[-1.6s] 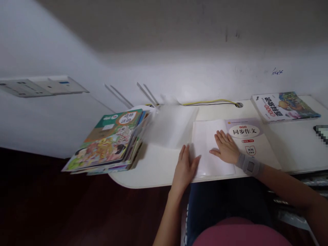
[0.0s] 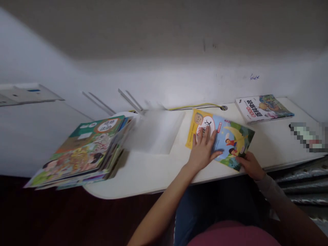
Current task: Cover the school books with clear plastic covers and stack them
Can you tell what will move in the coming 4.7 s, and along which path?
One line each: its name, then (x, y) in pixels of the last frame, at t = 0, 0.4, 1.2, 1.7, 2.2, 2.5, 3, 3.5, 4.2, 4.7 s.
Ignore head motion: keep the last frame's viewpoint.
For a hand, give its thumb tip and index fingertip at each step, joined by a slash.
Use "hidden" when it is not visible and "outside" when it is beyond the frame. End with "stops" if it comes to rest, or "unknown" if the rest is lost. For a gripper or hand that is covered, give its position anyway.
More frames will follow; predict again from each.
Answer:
yellow and blue book in clear cover: (221, 138) (221, 141) (215, 145) (214, 145) (215, 144) (211, 144) (211, 144) (212, 141) (213, 144) (213, 144)
left hand: (222, 152)/(214, 131) (205, 125)/(201, 125) (192, 124)/(192, 122) (217, 134)/(212, 126) (203, 130)/(199, 125) (199, 132)/(196, 127) (190, 129)/(188, 124) (194, 126)/(193, 126) (194, 128)/(189, 129) (197, 126)/(195, 129)
right hand: (234, 156)/(229, 149) (241, 120)/(238, 124) (232, 124)/(227, 120) (218, 125)/(215, 119) (227, 130)/(227, 123) (217, 136)/(216, 128) (220, 134)/(218, 127) (223, 127)/(221, 123) (231, 123)/(233, 124) (227, 136)/(227, 128)

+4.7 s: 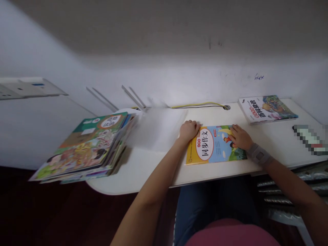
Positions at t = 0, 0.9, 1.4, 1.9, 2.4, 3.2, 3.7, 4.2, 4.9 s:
yellow and blue book in clear cover: (215, 144) (213, 128) (272, 99) (270, 104) (264, 110) stops
green illustrated textbook: (85, 145) (85, 145) (85, 145) (85, 145) (85, 145) (85, 145) (85, 145) (85, 145) (77, 139)
clear plastic book cover: hidden hidden hidden hidden (159, 127) (203, 115) (189, 155) stops
left hand: (200, 125)/(197, 128) (181, 130)/(179, 131) (250, 100)/(248, 102) (251, 106)/(247, 105) (194, 120)/(194, 115) (196, 128)/(194, 113) (170, 156)/(169, 146) (166, 154)/(163, 145) unknown
right hand: (229, 136)/(229, 129) (240, 126)/(234, 124) (232, 132)/(229, 132) (232, 132)/(230, 133) (233, 133)/(229, 131) (206, 147)/(221, 130) (244, 151)/(236, 144) (234, 158)/(232, 144) (220, 167)/(218, 155)

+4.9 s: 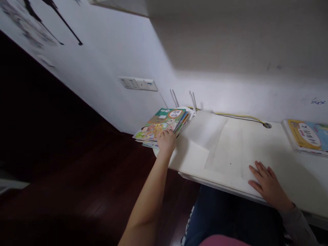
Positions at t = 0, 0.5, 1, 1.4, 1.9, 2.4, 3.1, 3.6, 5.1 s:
green illustrated textbook: (160, 119) (159, 116) (245, 131) (240, 155) (233, 154) (234, 156) (234, 155) (234, 156) (219, 150)
right hand: (250, 182)/(250, 168) (251, 181)/(250, 169) (257, 175)/(255, 166) (266, 177)/(262, 166) (265, 177)/(262, 167) (246, 183)/(244, 168) (245, 183)/(244, 169) (245, 183)/(243, 168) (234, 183)/(233, 167)

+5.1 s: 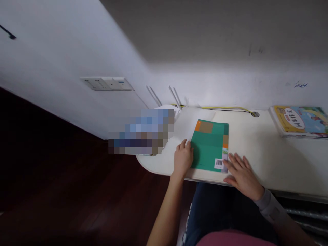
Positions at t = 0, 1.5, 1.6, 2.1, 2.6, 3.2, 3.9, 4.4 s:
green illustrated textbook: (209, 146) (222, 147) (223, 147) (224, 149) (225, 149) (223, 149) (224, 148) hidden
left hand: (191, 149)/(190, 142) (258, 167)/(260, 159) (259, 168)/(261, 160) (262, 172)/(263, 163) (257, 155)/(259, 150) (252, 139)/(248, 129) (259, 164)/(251, 146) unknown
right hand: (225, 178)/(223, 161) (264, 171)/(264, 158) (264, 171)/(264, 158) (263, 172)/(262, 158) (262, 172)/(261, 160) (262, 172)/(261, 160) (263, 171)/(260, 160) (265, 163)/(266, 149)

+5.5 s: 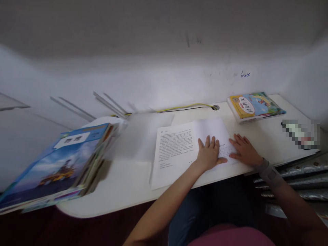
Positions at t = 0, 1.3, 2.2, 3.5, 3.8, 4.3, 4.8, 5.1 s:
green illustrated textbook: (194, 150) (197, 147) (203, 148) (205, 148) (203, 150) (224, 142) (222, 147) (221, 146)
clear plastic book cover: (192, 150) (192, 150) (192, 150) (185, 152) (160, 159) (171, 147) (170, 160) (173, 158)
left hand: (228, 159)/(219, 141) (172, 167)/(162, 156) (172, 168)/(160, 158) (155, 166)/(150, 163) (154, 155)/(154, 160) (168, 138)/(169, 143) (166, 164)/(164, 153) (208, 161)/(201, 150)
right hand: (230, 155)/(230, 140) (213, 164)/(209, 152) (212, 170)/(210, 154) (210, 165)/(209, 156) (203, 164)/(202, 155) (236, 128)/(225, 134) (233, 145)/(229, 136) (233, 142)/(229, 135)

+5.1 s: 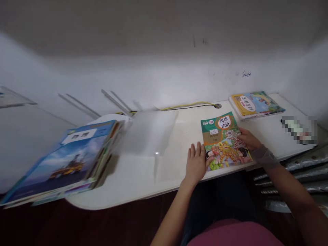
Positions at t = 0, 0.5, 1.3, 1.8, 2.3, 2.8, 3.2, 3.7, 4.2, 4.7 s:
green illustrated textbook: (224, 141) (225, 143) (228, 142) (228, 141) (220, 143) (216, 143) (218, 144) stops
clear plastic book cover: (182, 150) (182, 150) (182, 150) (182, 150) (179, 150) (173, 151) (168, 153) stops
left hand: (212, 156)/(205, 145) (213, 158)/(204, 145) (219, 156)/(208, 145) (218, 156)/(209, 145) (188, 158)/(183, 147) (188, 162)/(181, 150) (190, 162)/(181, 150) (190, 160)/(181, 148) (191, 162)/(182, 148) (190, 165)/(182, 149)
right hand: (236, 137)/(232, 131) (240, 137)/(238, 134) (239, 135)/(238, 131) (237, 138)/(237, 125) (195, 160)/(190, 149) (188, 157)/(180, 148) (196, 124)/(197, 113) (196, 129)/(196, 123) (195, 130)/(196, 125) (194, 125)/(194, 119)

